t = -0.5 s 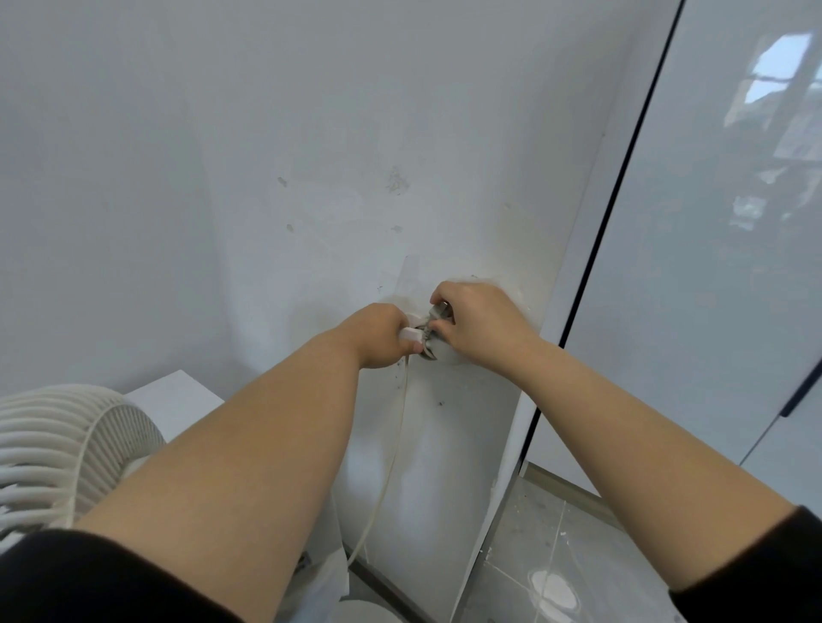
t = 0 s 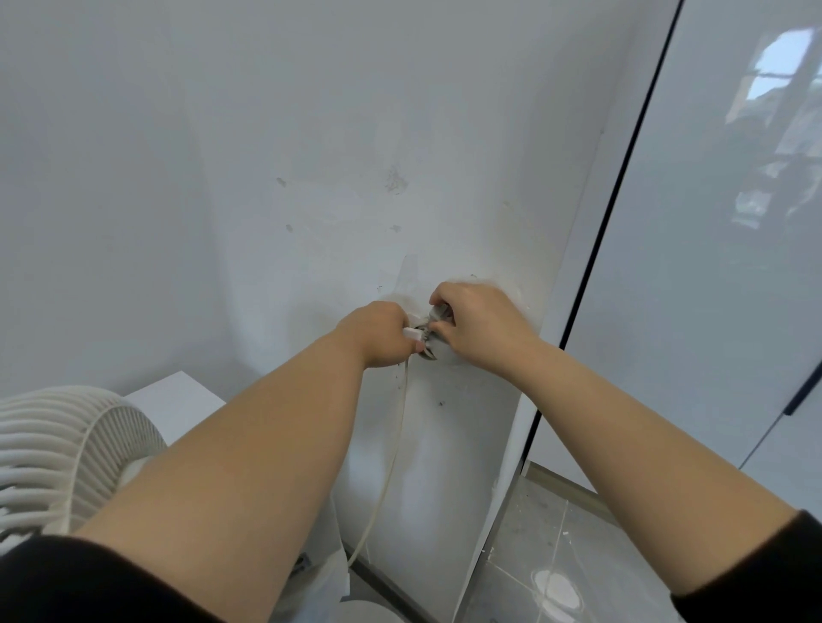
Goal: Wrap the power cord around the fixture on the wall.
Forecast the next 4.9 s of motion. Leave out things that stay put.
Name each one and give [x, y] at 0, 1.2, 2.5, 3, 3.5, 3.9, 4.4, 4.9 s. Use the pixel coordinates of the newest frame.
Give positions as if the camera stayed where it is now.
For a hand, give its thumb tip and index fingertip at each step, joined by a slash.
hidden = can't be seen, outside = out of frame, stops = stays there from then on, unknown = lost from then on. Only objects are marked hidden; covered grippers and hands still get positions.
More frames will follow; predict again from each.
left hand: [420, 339]/[396, 348] [417, 334]/[407, 342] [408, 330]/[419, 312] [404, 336]/[415, 318] [404, 341]/[411, 318] [402, 342]/[411, 319] [404, 342]/[414, 316] [405, 340]/[419, 316]
right hand: [431, 315]/[432, 299] [438, 319]/[432, 296] [415, 364]/[408, 374] [440, 344]/[444, 349] [433, 350]/[438, 348] [437, 345]/[440, 349] [426, 351]/[437, 345] [432, 340]/[441, 348]

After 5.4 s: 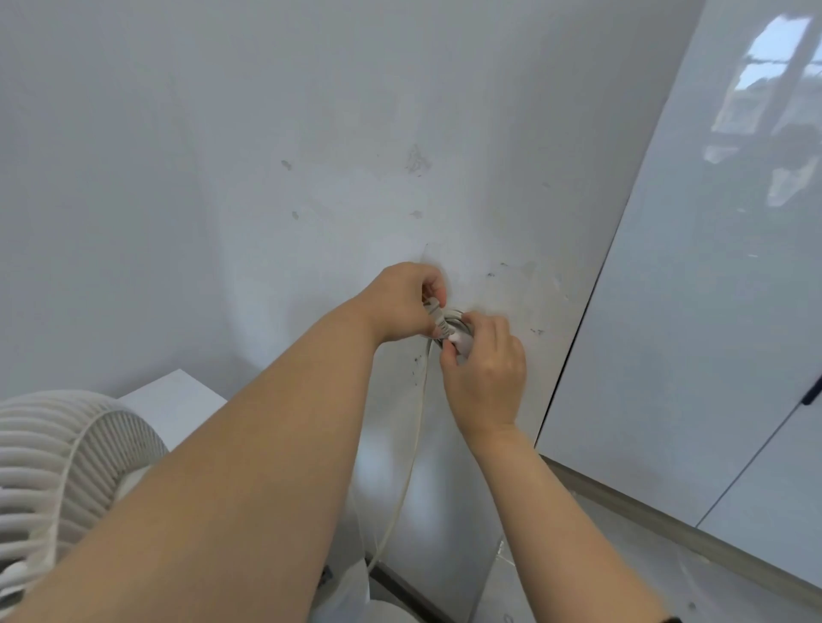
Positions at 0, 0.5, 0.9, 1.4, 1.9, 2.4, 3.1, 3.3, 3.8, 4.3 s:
left hand: [436, 334]/[442, 308] [445, 329]/[442, 315] [452, 327]/[432, 313] [453, 325]/[426, 311] [447, 322]/[435, 303] [454, 312]/[426, 300] [454, 314]/[422, 311] [457, 316]/[421, 309] [451, 312]/[434, 298] [457, 315]/[454, 290]
right hand: [453, 339]/[465, 318] [450, 335]/[470, 319] [453, 341]/[476, 333] [446, 348]/[476, 344] [454, 341]/[477, 340] [458, 357]/[478, 387] [446, 343]/[444, 353] [445, 341]/[442, 357] [444, 345]/[437, 358] [454, 347]/[452, 367]

